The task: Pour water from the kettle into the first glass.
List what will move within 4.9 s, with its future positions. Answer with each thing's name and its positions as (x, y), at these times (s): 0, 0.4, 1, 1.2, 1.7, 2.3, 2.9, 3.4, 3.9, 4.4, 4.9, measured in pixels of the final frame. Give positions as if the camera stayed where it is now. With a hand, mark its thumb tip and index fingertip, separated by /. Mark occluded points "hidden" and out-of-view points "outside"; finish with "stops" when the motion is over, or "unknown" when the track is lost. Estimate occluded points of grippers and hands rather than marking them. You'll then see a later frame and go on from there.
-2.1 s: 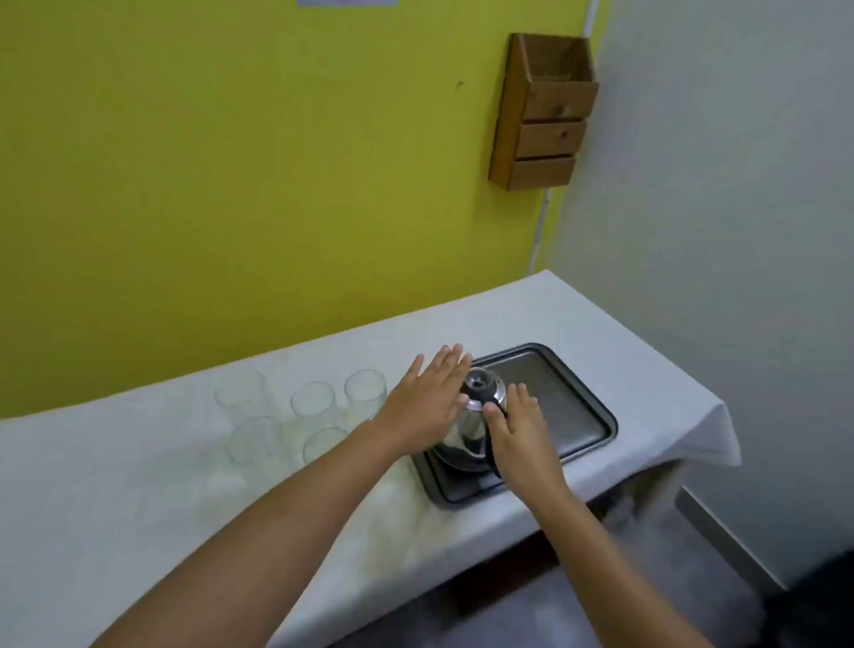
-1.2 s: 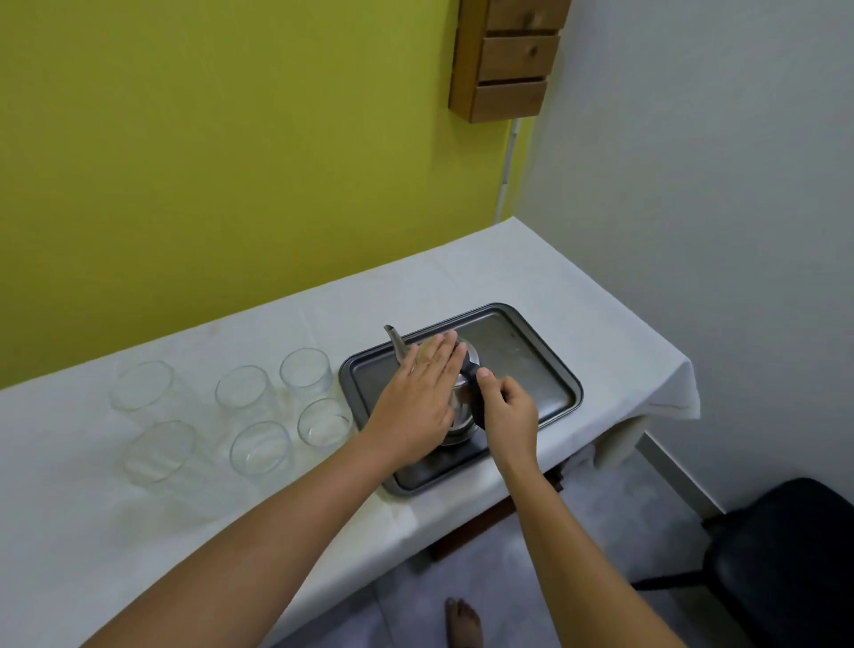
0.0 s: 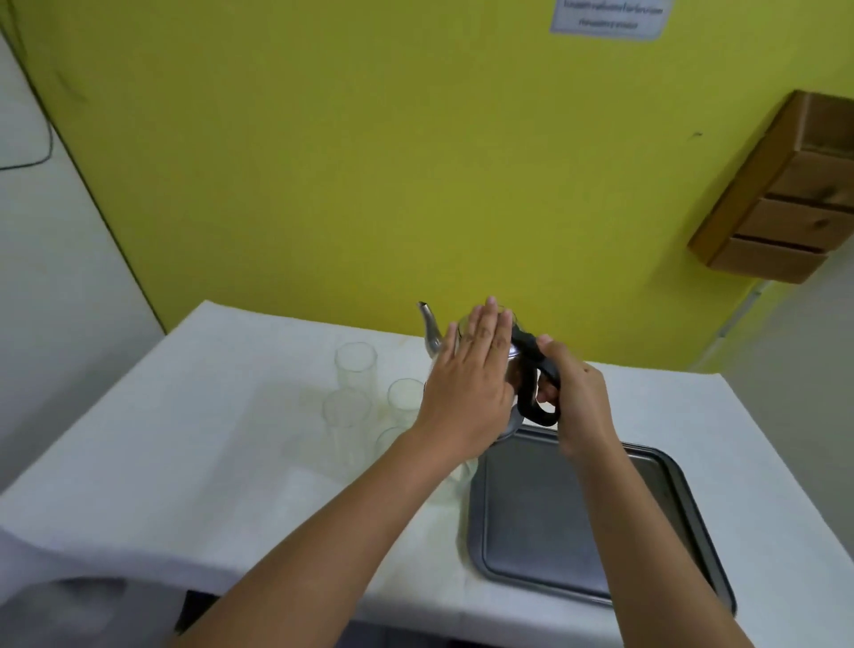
steel kettle with black handle: (488, 381) (453, 378) (446, 378) (448, 379) (449, 376) (451, 375) (451, 374) (450, 370) (450, 377) stops
left hand: (501, 375)/(502, 310) (444, 362)/(441, 311) (426, 374)/(414, 322) (424, 375)/(412, 326) (425, 375)/(409, 325) (426, 373)/(408, 324) (422, 373)/(405, 325) (422, 370)/(404, 320) (433, 372)/(426, 320) (429, 371)/(414, 318) (429, 374)/(417, 322)
right hand: (541, 341)/(530, 364) (479, 321)/(482, 346) (449, 315)/(463, 341) (447, 316)/(464, 344) (449, 313)/(473, 346) (446, 309)/(477, 340) (441, 307)/(466, 341) (441, 304)/(463, 339) (465, 318)/(481, 355) (453, 308)/(477, 345) (455, 311)/(478, 350)

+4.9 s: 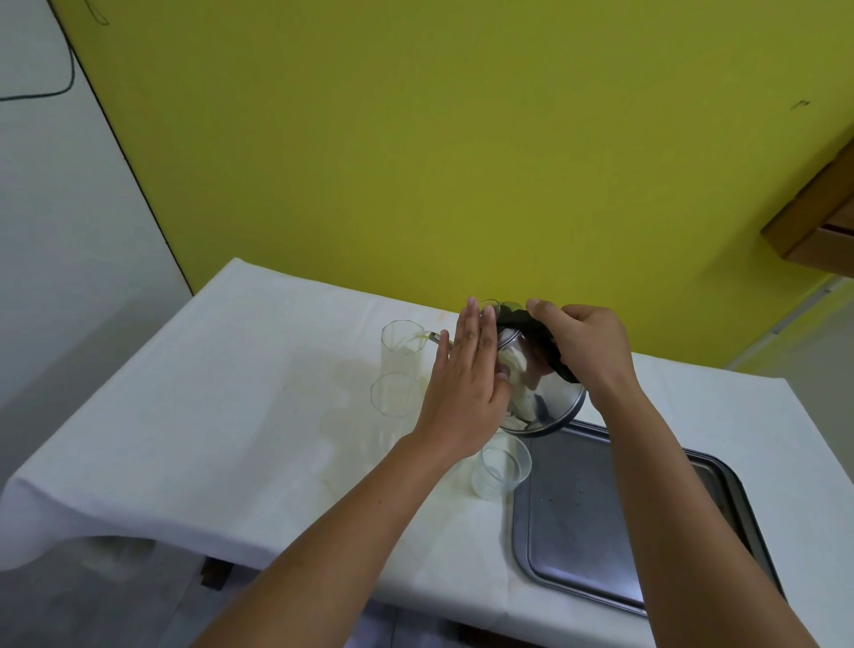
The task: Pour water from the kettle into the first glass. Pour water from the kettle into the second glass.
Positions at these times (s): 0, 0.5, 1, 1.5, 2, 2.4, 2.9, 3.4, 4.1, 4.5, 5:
steel kettle with black handle: (524, 373) (520, 379) (543, 383) (587, 408) (591, 424) (592, 427) (598, 429) (598, 435) (620, 443) (635, 472) (637, 465)
left hand: (495, 369)/(484, 309) (505, 374)/(504, 312) (541, 380)/(551, 312) (560, 401)/(554, 333) (567, 421)/(556, 354) (568, 424)/(551, 360) (570, 426)/(555, 358) (580, 432)/(582, 361) (597, 438)/(605, 364) (609, 464)/(600, 390) (610, 459)/(599, 387)
right hand: (532, 300)/(551, 345) (553, 318)/(559, 352) (600, 330)/(613, 366) (613, 333)/(619, 378) (609, 353)/(629, 396) (605, 354)/(634, 403) (614, 355)/(631, 406) (641, 371)/(639, 417) (663, 381)/(665, 431) (656, 401)/(680, 453) (656, 394)/(666, 442)

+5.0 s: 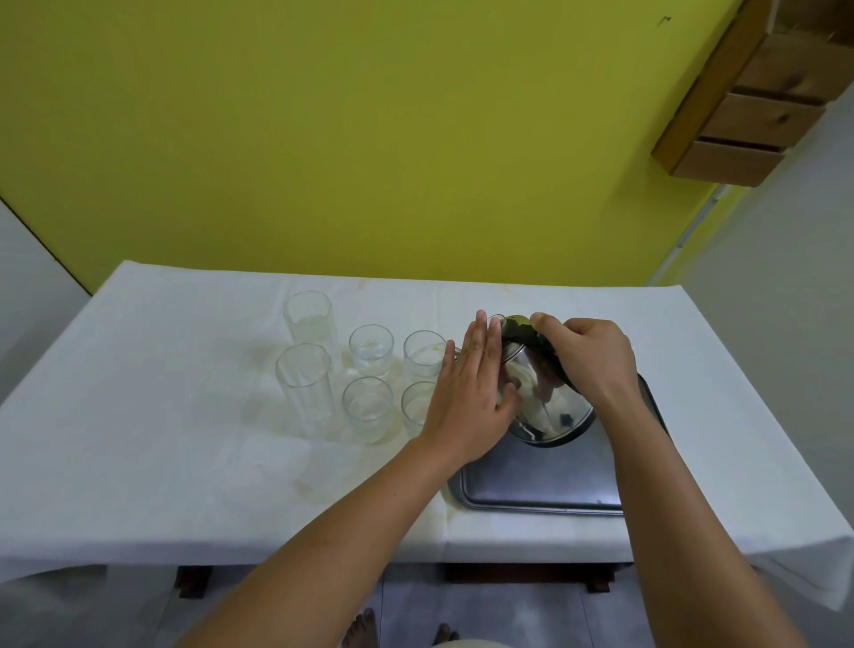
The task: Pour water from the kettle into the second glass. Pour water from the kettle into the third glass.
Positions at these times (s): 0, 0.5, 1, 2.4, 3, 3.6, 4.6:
steel kettle with black handle: (532, 382) (533, 383) (529, 390) (425, 376) (403, 386) (396, 382) (404, 347)
left hand: (508, 382)/(491, 319) (507, 384)/(491, 320) (514, 387)/(516, 322) (400, 381)/(355, 322) (382, 390)/(340, 332) (371, 389)/(332, 331) (383, 359)/(317, 323)
right hand: (539, 314)/(557, 356) (539, 316)/(557, 360) (560, 336)/(572, 377) (403, 277)/(460, 314) (386, 292)/(434, 328) (373, 288)/(419, 327) (359, 267)/(421, 292)

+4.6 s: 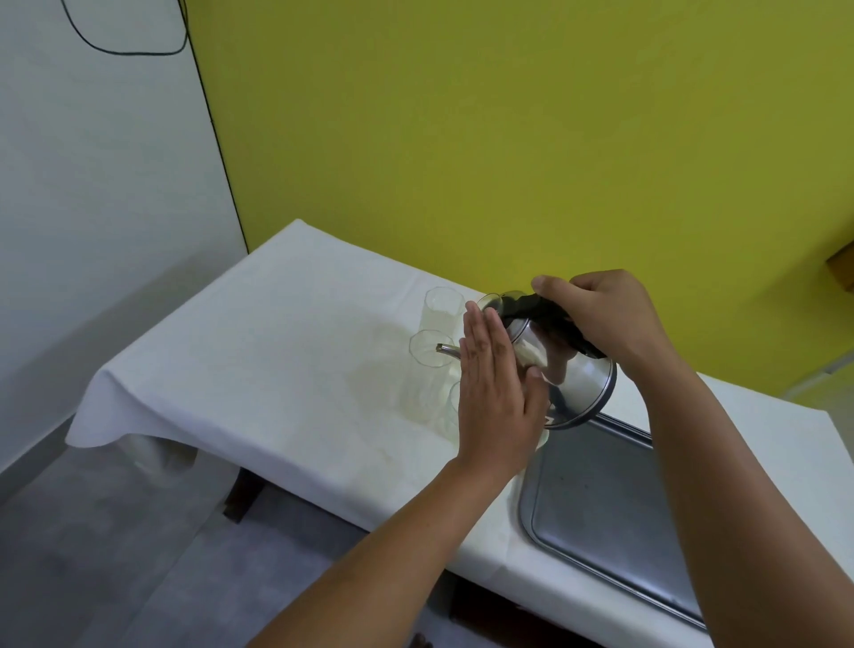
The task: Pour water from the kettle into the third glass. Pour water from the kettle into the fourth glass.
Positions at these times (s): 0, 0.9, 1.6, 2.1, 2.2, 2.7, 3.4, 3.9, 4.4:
steel kettle with black handle: (547, 362) (549, 348) (559, 343) (562, 342) (563, 342) (562, 337) (563, 352) (590, 365) (612, 414)
left hand: (526, 365)/(478, 315) (530, 353)/(479, 310) (541, 351)/(490, 309) (545, 350)/(493, 309) (546, 349)/(490, 308) (545, 346)/(490, 305) (556, 358)/(525, 300) (579, 374)/(555, 309) (591, 420)/(559, 357)
right hand: (534, 278)/(574, 319) (521, 272)/(566, 303) (526, 268)/(575, 295) (530, 268)/(578, 296) (529, 268)/(579, 297) (526, 265)/(574, 291) (574, 274)/(599, 309) (608, 287)/(634, 331) (601, 329)/(638, 371)

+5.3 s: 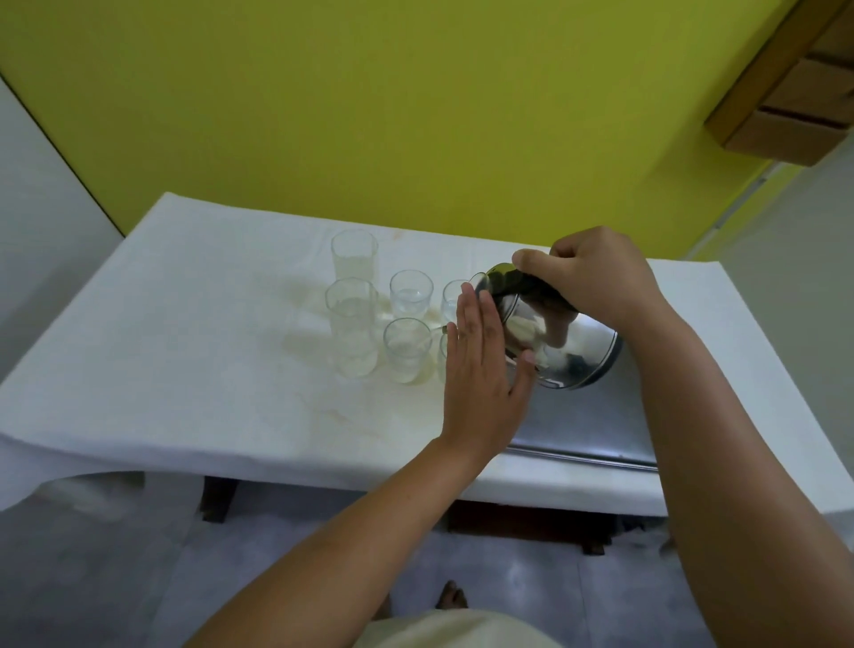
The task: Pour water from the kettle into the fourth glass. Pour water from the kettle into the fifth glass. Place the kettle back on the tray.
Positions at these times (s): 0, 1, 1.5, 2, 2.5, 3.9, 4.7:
steel kettle with black handle: (548, 330) (558, 329) (595, 344) (593, 342) (592, 336) (586, 369) (562, 376)
left hand: (525, 346)/(476, 293) (541, 342)/(531, 268) (566, 362)/(535, 300) (574, 366)/(520, 315) (573, 360)/(515, 317) (562, 383)/(551, 312) (536, 361)/(559, 317)
right hand: (516, 253)/(564, 285) (584, 249)/(587, 286) (581, 264)/(610, 306) (559, 272)/(600, 304) (548, 271)/(596, 296) (602, 299)/(627, 340) (602, 379)/(580, 407)

